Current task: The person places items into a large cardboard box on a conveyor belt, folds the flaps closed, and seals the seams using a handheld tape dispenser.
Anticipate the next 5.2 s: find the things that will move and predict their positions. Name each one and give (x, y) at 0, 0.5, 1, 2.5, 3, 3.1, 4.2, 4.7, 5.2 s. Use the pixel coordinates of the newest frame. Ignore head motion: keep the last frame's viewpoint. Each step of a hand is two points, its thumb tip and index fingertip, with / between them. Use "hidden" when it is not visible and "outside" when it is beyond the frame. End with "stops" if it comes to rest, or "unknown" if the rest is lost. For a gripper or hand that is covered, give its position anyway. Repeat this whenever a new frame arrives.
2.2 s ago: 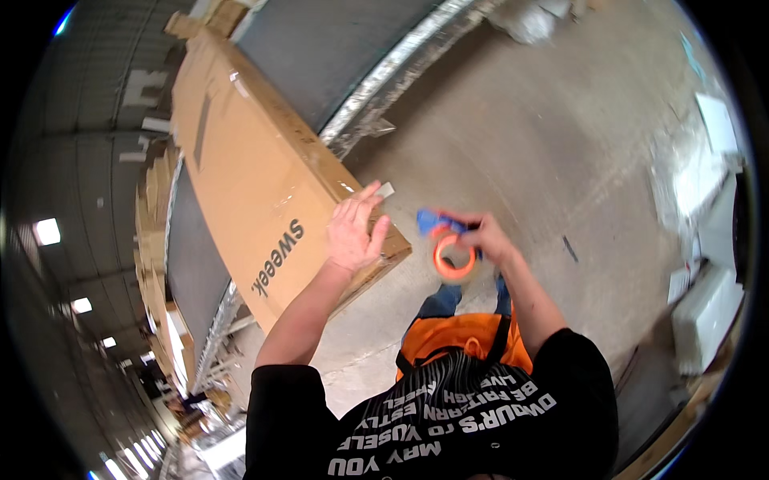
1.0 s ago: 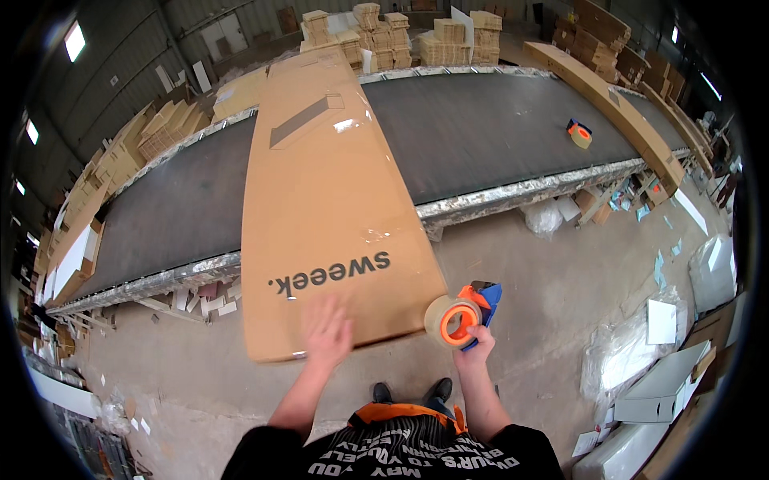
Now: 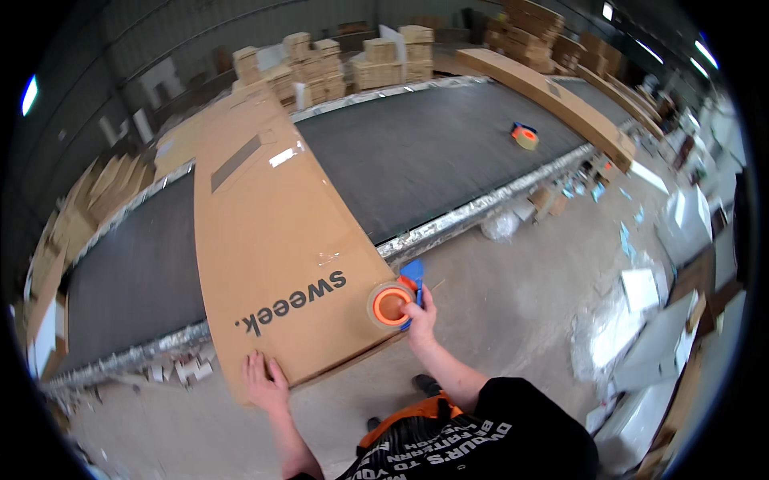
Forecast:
sealed long cardboard box: (276, 228) (258, 250) stops
blue and orange tape dispenser: (396, 299) (342, 371) (222, 459) (67, 370) (26, 310) hidden (85, 344) (73, 345) (73, 345)
long cardboard box with white panels: (46, 324) (46, 324) (46, 324) (46, 324) (46, 324) (46, 324) (57, 326) (51, 331) (52, 345)
left hand: (270, 363)/(260, 357) (340, 434)/(307, 418) (233, 467)/(217, 462) unknown
right hand: (404, 305)/(416, 282) (357, 384)/(346, 334) (235, 475)/(206, 446) (71, 366)/(63, 362) (29, 303)/(24, 298) unknown

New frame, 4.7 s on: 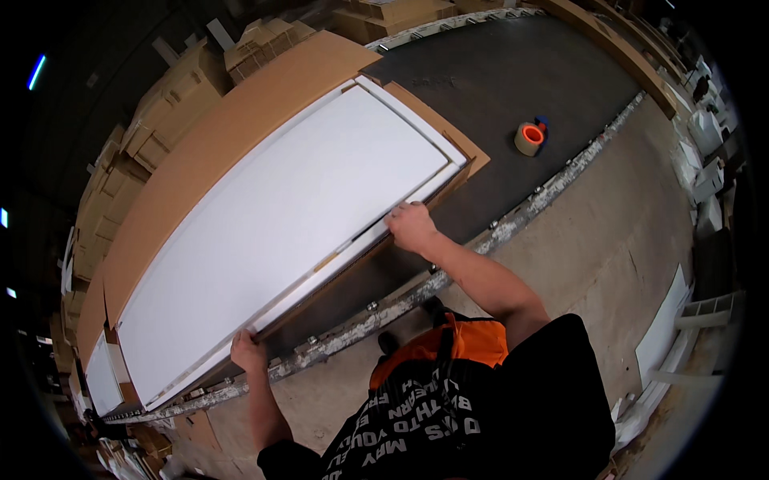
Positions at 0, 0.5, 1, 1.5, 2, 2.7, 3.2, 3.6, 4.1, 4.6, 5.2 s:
long cardboard box with white panels: (270, 216) (285, 243) (261, 275) (231, 282) (233, 294) (277, 278) (242, 311) (217, 323) (194, 334) (193, 329) (229, 294)
left hand: (253, 341)/(252, 339) (263, 371)/(264, 371) (307, 367)/(301, 363) (242, 362)/(246, 372) (240, 370)/(240, 380) (231, 374)/(212, 355) (250, 367)/(228, 351) (254, 379)/(229, 352) (166, 397)/(152, 393) (162, 392)/(146, 387) (215, 402)/(182, 383)
right hand: (396, 233)/(393, 227) (424, 282)/(422, 280) (480, 255)/(472, 249) (488, 241)/(485, 236) (482, 261)/(479, 262) (374, 287)/(389, 249) (281, 382)/(263, 350) (279, 379)/(256, 353) (297, 368)/(261, 348) (290, 371)/(258, 343) (277, 383)/(246, 357)

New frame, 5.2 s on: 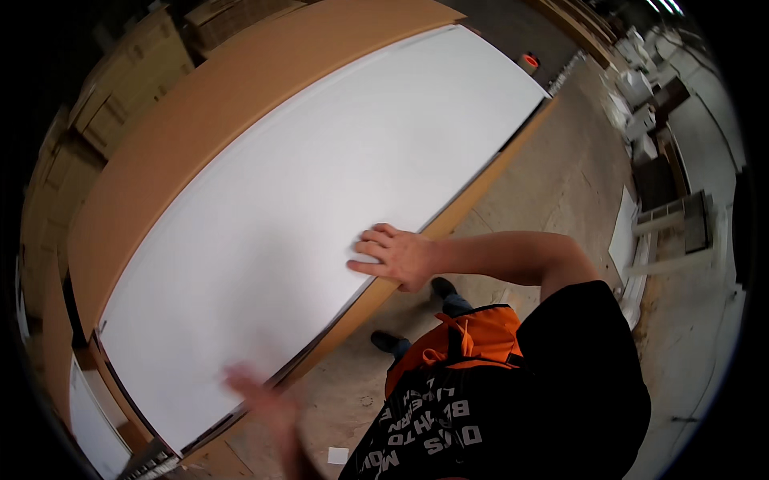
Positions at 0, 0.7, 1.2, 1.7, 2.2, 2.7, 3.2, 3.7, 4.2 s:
long cardboard box with white panels: (294, 198) (390, 131) (441, 100) (440, 87) (407, 99) (432, 87) (431, 106) (425, 121) (437, 113)
left hand: (296, 373)/(241, 364) (379, 304)/(336, 262) (436, 230)/(412, 182) (478, 197)/(444, 168) (495, 182)/(479, 148) (500, 180)/(486, 158) (502, 185)/(485, 150) (494, 187)/(476, 167) (520, 171)/(512, 140)
right hand: (396, 285)/(352, 262) (466, 131)/(473, 103) (500, 111)/(499, 89) (504, 119)/(496, 99) (517, 84)/(522, 73) (434, 13)/(431, 21) (449, 14)/(444, 11) (525, 109)/(523, 99) (525, 136)/(523, 117)

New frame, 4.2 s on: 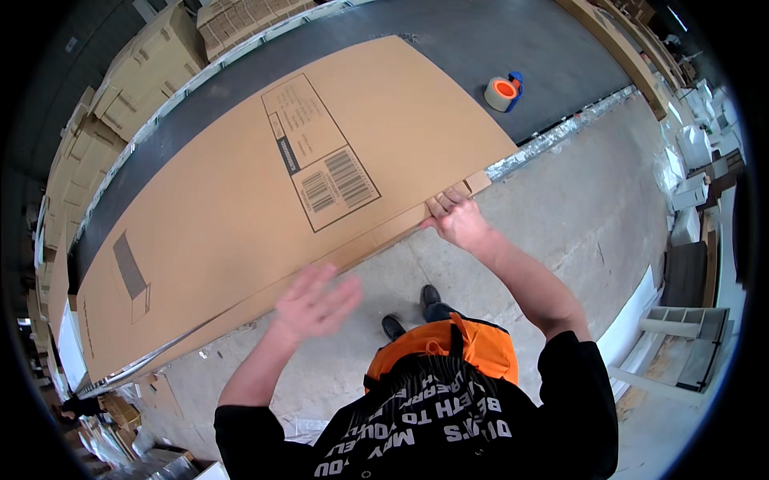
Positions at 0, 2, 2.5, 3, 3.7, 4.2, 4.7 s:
blue and orange tape dispenser: (503, 92) (503, 92) (524, 129) (423, 169) (446, 264) (390, 77) (309, 147)
long cardboard box with white panels: (264, 198) (305, 166) (291, 170) (272, 195) (281, 188) (276, 196) (232, 235)
left hand: (346, 293)/(329, 255) (351, 277)/(350, 218) (353, 272)/(362, 213) (362, 258)/(372, 197) (359, 258)/(370, 199) (368, 258)/(375, 201) (393, 236)/(396, 189)
right hand: (427, 227)/(432, 198) (486, 155)/(492, 150) (525, 132)/(529, 124) (427, 160)/(422, 148) (451, 269)/(443, 252) (391, 98)/(391, 69) (319, 135)/(326, 110)

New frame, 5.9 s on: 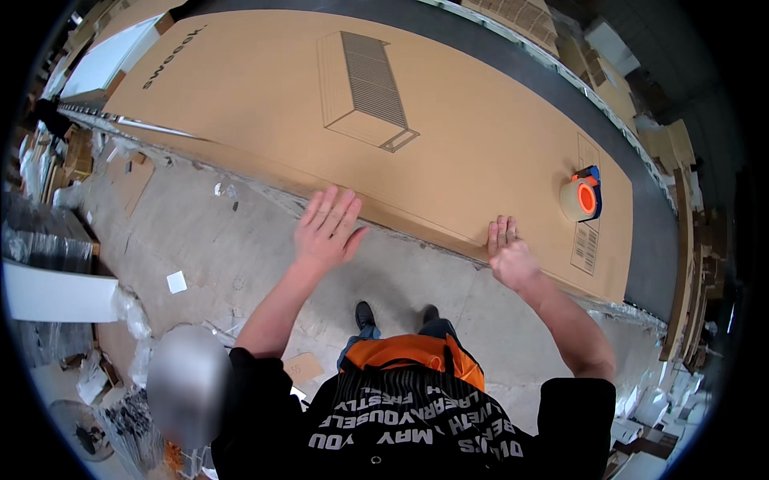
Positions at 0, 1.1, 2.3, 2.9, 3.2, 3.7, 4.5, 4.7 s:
blue and orange tape dispenser: (582, 196) (582, 196) (582, 196) (569, 219) (567, 258) (530, 292) (514, 203) (489, 259)
long cardboard box with white panels: (402, 132) (397, 145) (473, 158) (467, 161) (471, 161) (477, 163) (433, 152) (436, 155)
left hand: (366, 229)/(354, 193) (355, 215)/(359, 189) (422, 245)/(459, 203) (425, 248)/(460, 207) (423, 246)/(462, 204) (414, 242)/(459, 199) (440, 239)/(470, 182) (440, 241)/(482, 198)
right hand: (499, 253)/(497, 224) (462, 113)/(478, 99) (526, 245)/(534, 248) (579, 222)/(581, 204) (572, 253)/(570, 244) (506, 312)/(512, 299) (516, 197)/(516, 193) (488, 265)/(492, 258)

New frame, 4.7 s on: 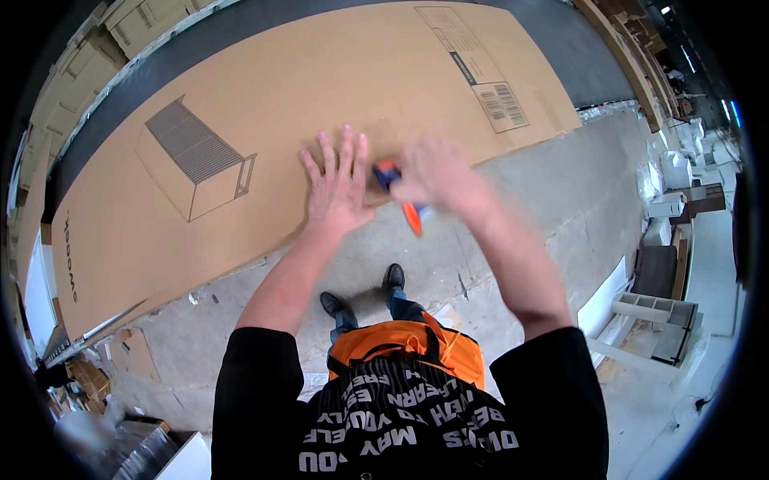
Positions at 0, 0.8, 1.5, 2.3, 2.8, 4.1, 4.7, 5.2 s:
blue and orange tape dispenser: (402, 194) (480, 206) (293, 97) (268, 106) stops
long cardboard box with white panels: (294, 138) (296, 132) (151, 199) (133, 220) (130, 217) (130, 216) (112, 250) (132, 219)
left hand: (360, 202)/(362, 137) (404, 197)/(385, 146) (261, 275)/(237, 265) (133, 293)/(121, 298) (142, 304)/(129, 297) (104, 316)/(103, 312) (107, 315)/(108, 316) (125, 314)/(107, 298)
right hand: (413, 194)/(414, 181) (481, 213)/(459, 178) (354, 92)/(363, 73) (202, 282)/(162, 256) (167, 285)/(131, 274) (80, 161)/(91, 133) (173, 300)/(141, 256) (174, 293)/(169, 277)

